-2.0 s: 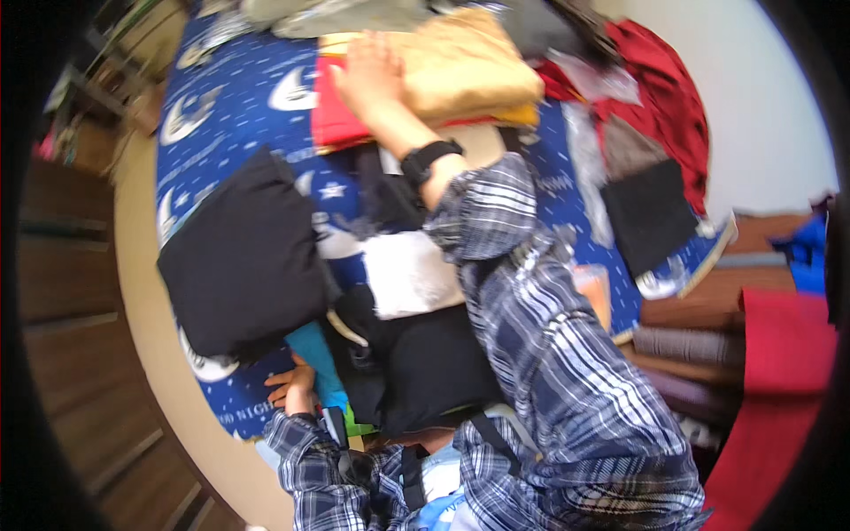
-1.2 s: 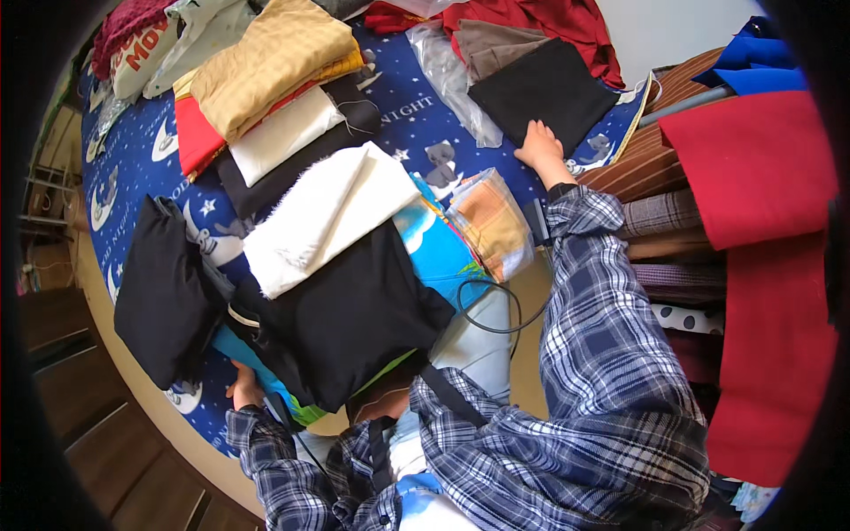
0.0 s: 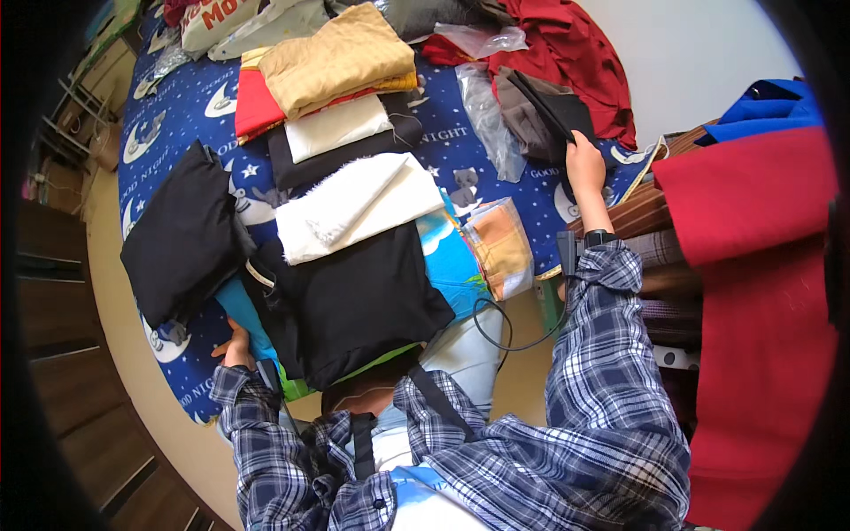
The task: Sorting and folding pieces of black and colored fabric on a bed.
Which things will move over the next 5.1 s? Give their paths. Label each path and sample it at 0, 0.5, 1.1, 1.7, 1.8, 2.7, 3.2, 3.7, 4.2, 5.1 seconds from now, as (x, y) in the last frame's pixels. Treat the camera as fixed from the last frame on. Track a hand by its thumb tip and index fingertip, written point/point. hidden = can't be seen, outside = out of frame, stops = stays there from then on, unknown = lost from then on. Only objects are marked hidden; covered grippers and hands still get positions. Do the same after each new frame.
black fabric piece with frayed edges: (555, 113) (528, 92) (225, 386) (284, 424) (281, 426) (234, 373) (252, 432) (265, 422) (273, 429) (287, 392)
left hand: (242, 348)/(230, 335) (247, 347)/(218, 333) (216, 381)/(224, 351) (285, 361)/(297, 352) (284, 363)/(299, 353) (280, 374)/(290, 354) (232, 390)/(248, 371) (271, 382)/(262, 365) (287, 369)/(291, 359) (291, 367)/(297, 356)
right hand: (573, 142)/(573, 134) (622, 103)/(622, 79) (426, 248)/(409, 228) (428, 309)/(411, 268) (417, 355)/(374, 323) (377, 301)/(387, 232) (388, 299)/(380, 296) (425, 275)/(430, 260) (452, 285)/(457, 262) (317, 345)/(317, 341)

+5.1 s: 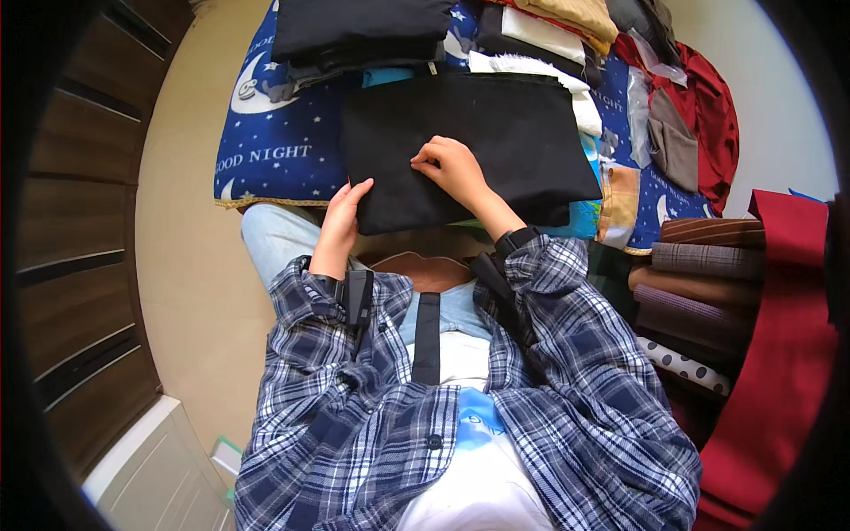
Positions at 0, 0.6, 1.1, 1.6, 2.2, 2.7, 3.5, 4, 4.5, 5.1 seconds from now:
right hand: (418, 168)/(420, 162) (420, 185)/(425, 185) (420, 174)/(424, 167) (421, 170)/(429, 171) (426, 205)/(424, 192) (438, 249)/(445, 247) (424, 203)/(426, 202) (456, 248)/(451, 244) (430, 221)/(433, 222) (490, 227)/(488, 226)

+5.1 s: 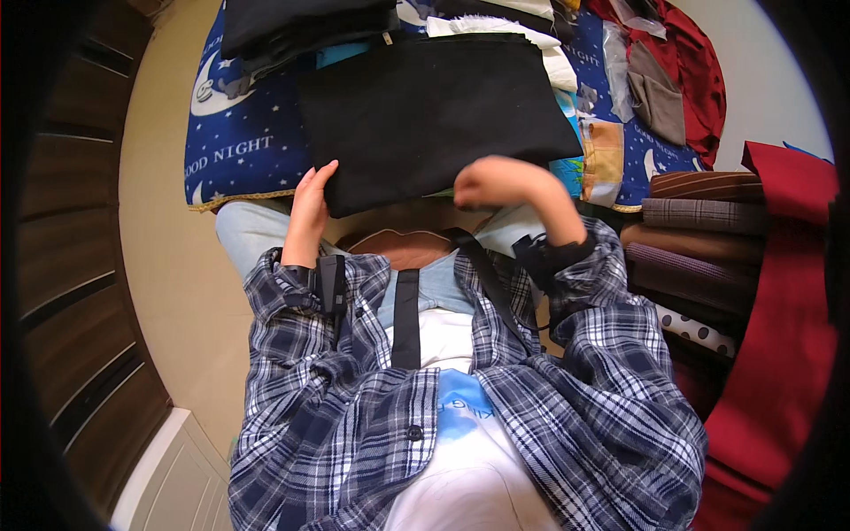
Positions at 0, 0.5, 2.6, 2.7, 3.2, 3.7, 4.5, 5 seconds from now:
left hand: (336, 161)/(340, 157) (332, 161)/(335, 157) (330, 150)/(344, 155) (329, 149)/(343, 156) (309, 155)/(314, 158) (317, 153)/(316, 154) (346, 150)/(334, 169) (336, 154)/(331, 166)
right hand: (468, 200)/(467, 199) (511, 109)/(517, 106) (431, 195)/(425, 186) (430, 194)/(424, 187) (438, 192)/(431, 185) (438, 81)/(442, 63) (437, 95)/(437, 96) (543, 120)/(555, 111)

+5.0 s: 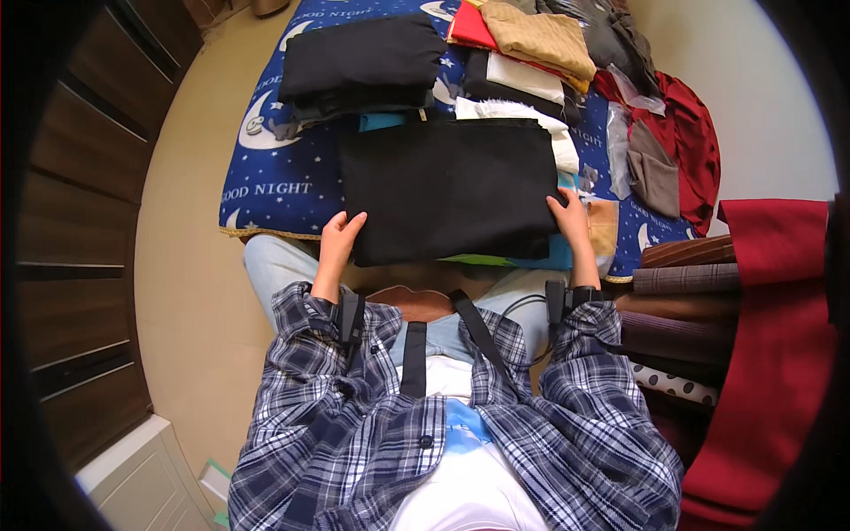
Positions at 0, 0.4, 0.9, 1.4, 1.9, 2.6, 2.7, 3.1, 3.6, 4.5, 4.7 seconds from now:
black fabric piece with frayed edges: (449, 190) (452, 187) (450, 117) (449, 181) (456, 180) (453, 181) (457, 180) (454, 182) (454, 177) (456, 174) (470, 219)
left hand: (367, 211)/(361, 222) (368, 195)/(372, 198) (317, 81)/(333, 80) (357, 186)/(360, 188) (363, 188)/(369, 189) (362, 188)/(367, 191) (365, 187)/(369, 190) (363, 189)/(366, 191) (365, 188)/(368, 190) (416, 260)/(425, 249) (396, 311)/(439, 317)
right hand: (548, 198)/(559, 189) (540, 184)/(542, 187) (597, 119)/(598, 142) (554, 184)/(563, 170) (428, 300)/(408, 301) (443, 194)/(442, 177) (455, 188)/(459, 175) (452, 180)/(455, 179) (441, 202)/(438, 201) (583, 187)/(574, 177) (603, 201)/(601, 198)

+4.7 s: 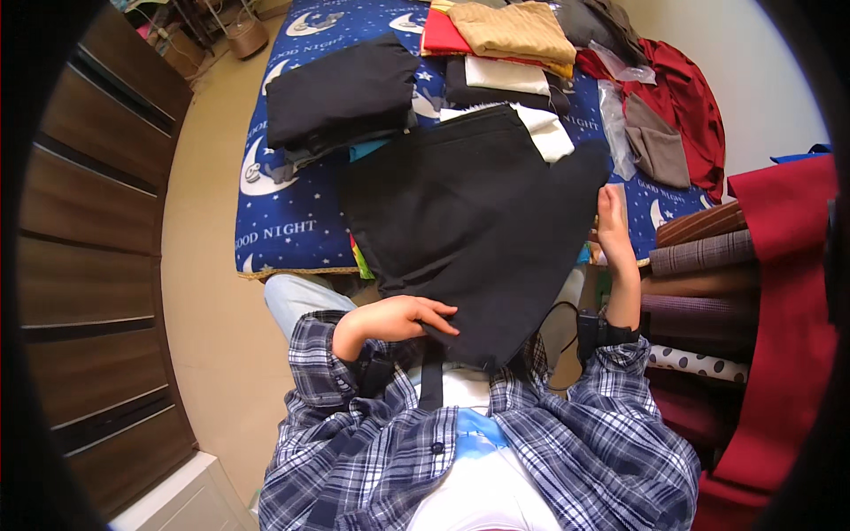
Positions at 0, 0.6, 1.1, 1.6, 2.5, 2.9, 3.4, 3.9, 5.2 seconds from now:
black fabric piece with frayed edges: (471, 232) (460, 221) (439, 212) (433, 221) (476, 242) (427, 266) (421, 272) (405, 286) (432, 262)
left hand: (413, 332)/(455, 333) (469, 256)/(467, 224) (465, 267)/(457, 252) (453, 284)/(451, 250) (367, 253)/(389, 236) (191, 301)/(204, 283) (215, 371)/(225, 360) (248, 345)/(239, 334) (248, 360)/(246, 347)
right hand: (604, 189)/(604, 185) (518, 271)/(516, 248) (485, 285)/(485, 277) (481, 277)/(468, 271) (597, 210)/(584, 210) (671, 206)/(664, 203) (654, 258)/(646, 257) (490, 304)/(464, 267) (620, 107)/(617, 98)

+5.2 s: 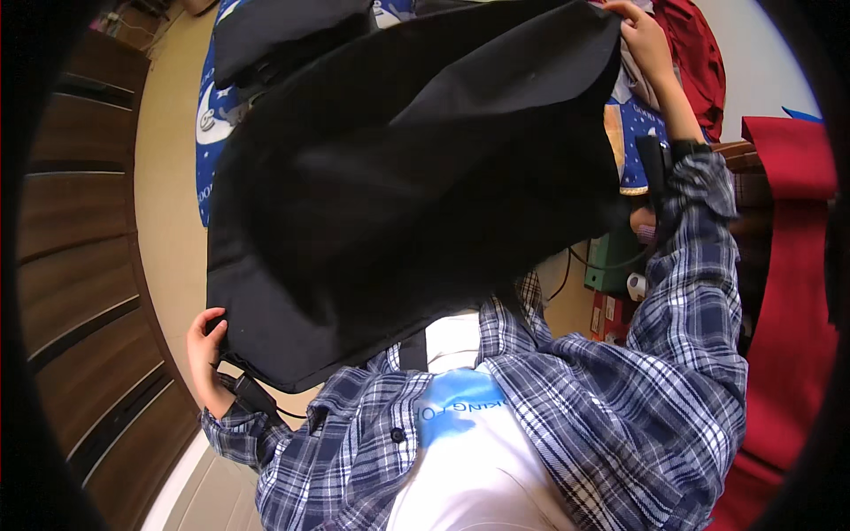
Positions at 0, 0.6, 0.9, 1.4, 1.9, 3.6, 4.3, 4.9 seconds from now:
black fabric piece with frayed edges: (405, 186) (387, 190) (386, 190) (426, 179) (417, 184) hidden (357, 87) (351, 91)
left hand: (225, 326)/(222, 312) (226, 306)/(231, 309) (222, 306)/(225, 306) (221, 305)/(227, 308) (226, 314)/(235, 323) unknown
right hand: (614, 22)/(608, 13) (541, 91)/(517, 70) (442, 103)/(458, 64) (612, 185)/(613, 189) (595, 186)/(588, 189) (745, 59)/(731, 40) (553, 137)/(557, 133) (376, 135)/(383, 114)

